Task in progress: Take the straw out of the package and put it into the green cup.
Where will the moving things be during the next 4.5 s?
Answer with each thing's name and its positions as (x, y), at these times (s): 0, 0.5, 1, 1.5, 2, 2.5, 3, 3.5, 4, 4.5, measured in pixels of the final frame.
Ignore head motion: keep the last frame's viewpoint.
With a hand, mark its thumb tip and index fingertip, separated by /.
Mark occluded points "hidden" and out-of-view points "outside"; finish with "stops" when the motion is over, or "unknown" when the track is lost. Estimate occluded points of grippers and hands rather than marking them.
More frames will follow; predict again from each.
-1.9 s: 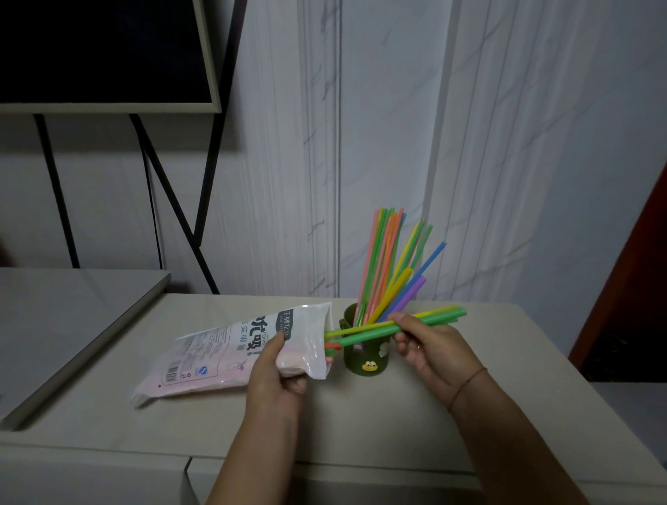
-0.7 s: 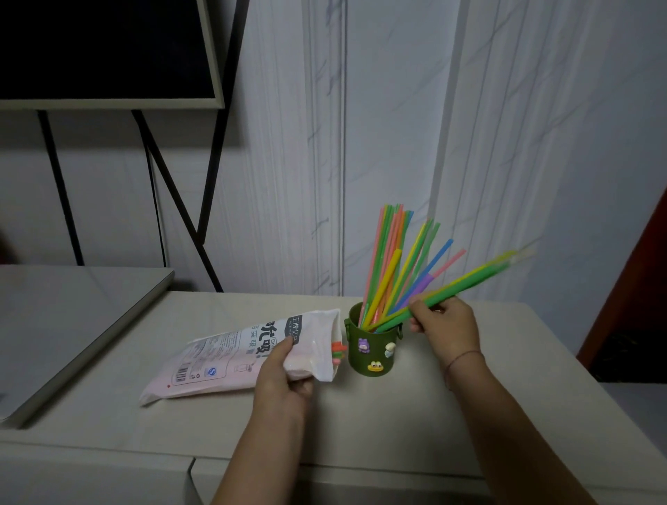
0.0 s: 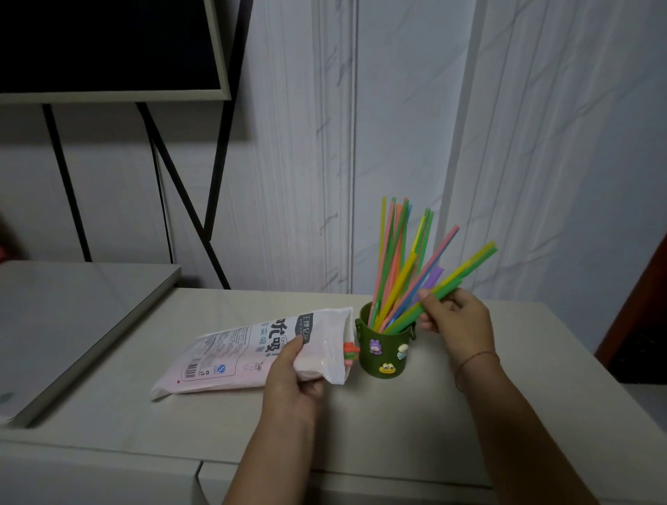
white and pink plastic straw package: (261, 352) (270, 348) (261, 339) (253, 346) (245, 288) (252, 332) (241, 355) (276, 348) (265, 350) (250, 357)
bunch of green and yellow straws: (437, 291) (411, 284) (416, 281) stops
bunch of orange straws: hidden hidden (365, 353) (361, 342) (383, 360) (370, 346) (364, 327) (392, 326) (420, 319) (469, 305)
bunch of purple, orange, green and pink straws: hidden hidden hidden hidden hidden hidden (353, 343) (385, 363) (377, 366) (364, 360)
left hand: (311, 334)/(307, 336) (318, 333)/(314, 331) (319, 328)/(312, 323) (310, 328)/(299, 323) (336, 317)/(318, 310) (322, 328)/(308, 320) (298, 332)/(284, 328) (328, 336)/(321, 334) (320, 339)/(314, 339) (308, 339)/(301, 340)
right hand: (421, 288)/(424, 292) (415, 301)/(417, 296) (364, 339)/(363, 340) (374, 338)/(366, 335) (369, 337)/(350, 333) (370, 336)/(362, 337) (421, 309)/(413, 314) (383, 314)/(378, 318) (396, 312)/(390, 314) (449, 295)/(446, 297)

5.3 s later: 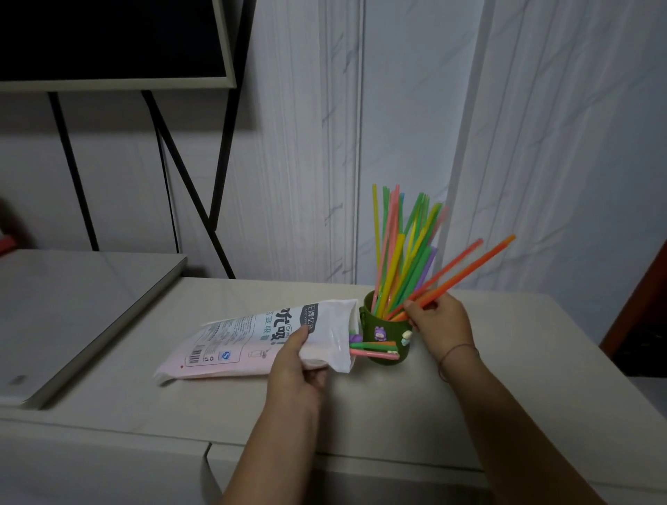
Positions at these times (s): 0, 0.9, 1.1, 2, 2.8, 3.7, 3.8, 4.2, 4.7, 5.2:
white and pink plastic straw package: (266, 339) (253, 337) (247, 337) (252, 338) (269, 337) (245, 343) (245, 342) (252, 341) (255, 339) (264, 338)
bunch of orange straws: (446, 283) (433, 264) stops
bunch of purple, orange, green and pink straws: (372, 348) (371, 333) (375, 328) (389, 320) (431, 319) (502, 292) (496, 290) (457, 286) (455, 280) (437, 282)
left hand: (318, 325)/(308, 327) (312, 320)/(300, 319) (308, 321)/(296, 318) (311, 320)/(299, 321) (327, 325)/(317, 322) (303, 322)/(291, 319) (305, 323)/(292, 321) (309, 323)/(298, 322) (311, 323)/(300, 324) (320, 324)/(311, 323)
right hand: (405, 297)/(406, 301) (391, 325)/(384, 326) (407, 319)/(400, 319) (407, 303)/(403, 305) (379, 314)/(376, 312) (463, 282)/(460, 283) (455, 282)/(452, 283) (409, 294)/(406, 308) (444, 272)/(441, 279) (414, 293)/(411, 296)

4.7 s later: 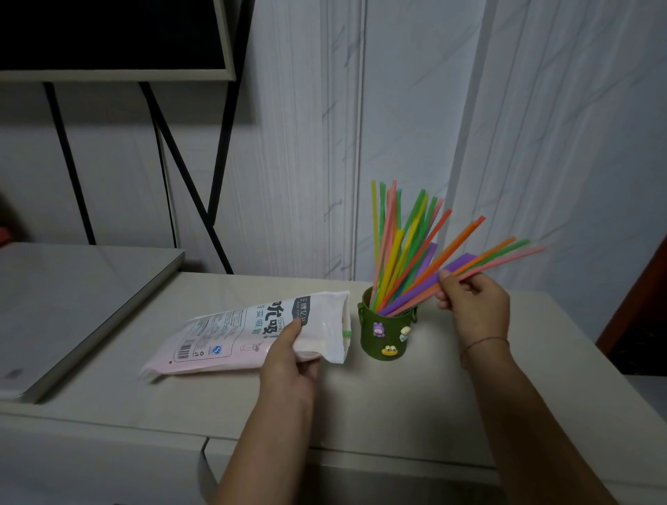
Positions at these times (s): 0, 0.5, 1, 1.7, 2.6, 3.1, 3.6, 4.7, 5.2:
white and pink plastic straw package: (253, 334) (262, 333) (256, 309) (256, 304) (254, 328) (248, 330) (253, 331) (247, 333) (254, 326)
bunch of purple, orange, green and pink straws: (454, 277) (436, 278) (438, 278) (438, 278) (438, 278) (438, 278) (438, 278) hidden hidden
bunch of green, yellow and orange straws: hidden hidden hidden (383, 335) (396, 320) (412, 316) (438, 313) (463, 274) (440, 270)
left hand: (309, 318)/(299, 319) (318, 320)/(309, 319) (327, 312)/(315, 305) (331, 312)/(315, 304) (319, 322)/(307, 318) (314, 319)/(301, 316) (316, 319)/(303, 317) (305, 319)/(292, 320) (315, 315)/(303, 313)
right hand: (444, 269)/(440, 276) (413, 290)/(410, 292) (389, 321)/(381, 336) (375, 319)/(367, 320) (377, 310)/(372, 303) (396, 307)/(391, 306) (391, 305)/(388, 304) (416, 284)/(415, 299) (413, 290)/(421, 290)

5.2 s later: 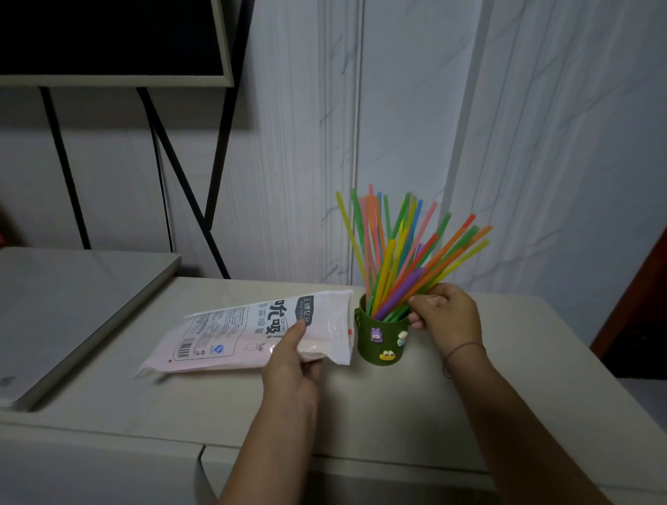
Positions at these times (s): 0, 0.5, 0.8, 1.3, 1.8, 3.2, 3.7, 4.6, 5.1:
white and pink plastic straw package: (252, 332) (256, 327) (246, 304) (244, 275) (234, 312) (242, 339) (245, 339) (249, 325) (240, 305)
bunch of pink and red straws: hidden hidden hidden hidden (367, 359) (473, 294) (447, 282) (425, 298) (438, 294)
left hand: (313, 320)/(301, 319) (316, 321)/(304, 316) (323, 318)/(307, 312) (334, 318)/(316, 305) (313, 319)/(298, 311) (303, 329)/(288, 325) (308, 329)/(292, 326) (310, 320)/(291, 312) (318, 320)/(303, 311)
right hand: (410, 295)/(418, 295) (409, 312)/(409, 324) (377, 332)/(361, 342) (361, 327)/(341, 329) (355, 336)/(352, 337) (470, 279)/(465, 279) (431, 277)/(426, 280) (407, 296)/(422, 301) (392, 334)/(385, 346)

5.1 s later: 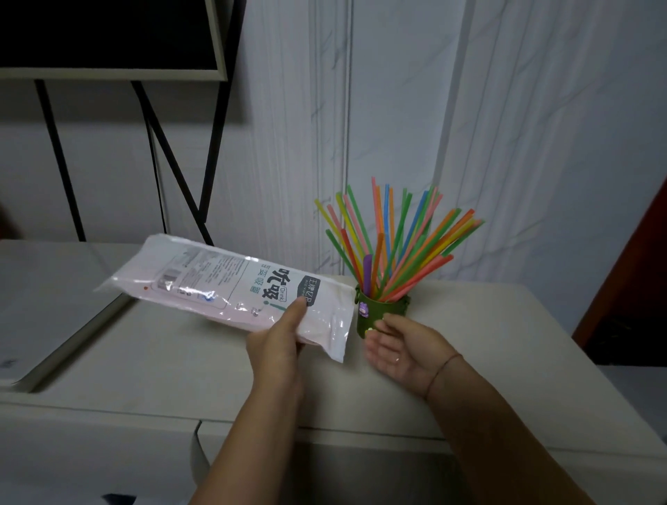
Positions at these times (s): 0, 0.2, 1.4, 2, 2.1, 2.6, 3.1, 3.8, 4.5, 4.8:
white and pink plastic straw package: (233, 287) (240, 267) (224, 325) (233, 322) (228, 322) (234, 324) (247, 321) (208, 334) (226, 326) (238, 324)
bunch of pink, yellow and green straws: hidden hidden (354, 318) (381, 306) (387, 305) (408, 297) (404, 300) (446, 293) (453, 256) (436, 265)
bunch of pink and red straws: hidden hidden hidden hidden hidden hidden hidden (325, 310) (339, 308) (348, 312)
left hand: (308, 302)/(293, 293) (320, 299)/(302, 285) (285, 313)/(275, 309) (293, 312)/(280, 307) (290, 312)/(276, 309) (294, 313)/(281, 309) (305, 314)/(292, 308) (270, 316)/(253, 312) (285, 314)/(271, 313) (296, 314)/(283, 308)
right hand: (379, 316)/(371, 326) (358, 316)/(337, 325) (383, 306)/(379, 306) (380, 297)/(379, 298) (393, 293)/(393, 295) (396, 286)/(392, 287) (374, 295)/(369, 293) (448, 277)/(442, 279) (438, 252)/(431, 262) (415, 269)/(410, 276)

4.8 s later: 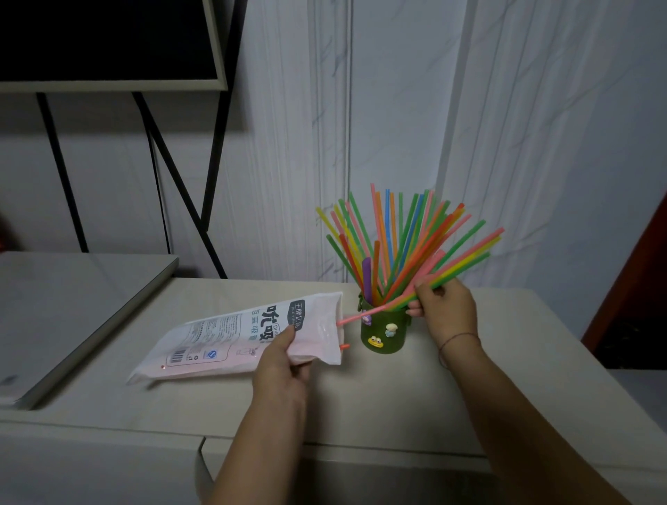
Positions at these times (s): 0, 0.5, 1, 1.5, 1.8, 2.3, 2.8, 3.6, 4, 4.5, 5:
white and pink plastic straw package: (242, 336) (245, 335) (241, 337) (240, 338) (242, 336) (240, 336) (242, 287) (238, 339) (247, 335) stops
bunch of pink, yellow and green straws: (443, 273) (440, 280) (439, 285) (439, 287) (429, 288) (436, 278) stops
bunch of pink and red straws: (353, 322) (360, 325) (362, 329) (362, 329) (362, 328) (361, 328) (373, 360) (362, 330) (392, 324) (407, 320) (450, 299)
left hand: (301, 325)/(287, 319) (303, 325)/(289, 320) (302, 328)/(287, 323) (303, 328)/(289, 325) (304, 329)/(290, 326) (302, 329)/(286, 324) (322, 312)/(305, 305) (295, 324)/(283, 321) (309, 325)/(294, 323) (306, 325)/(288, 319) (279, 323)/(275, 322)
right hand: (421, 277)/(417, 284) (404, 298)/(419, 292) (398, 322)/(399, 320) (441, 278)/(444, 283) (426, 282)/(429, 284) (402, 307)/(411, 305) (380, 330)/(350, 343) (384, 319)/(380, 320) (363, 318)/(360, 313) (382, 311)/(379, 310) (435, 287)/(432, 289)

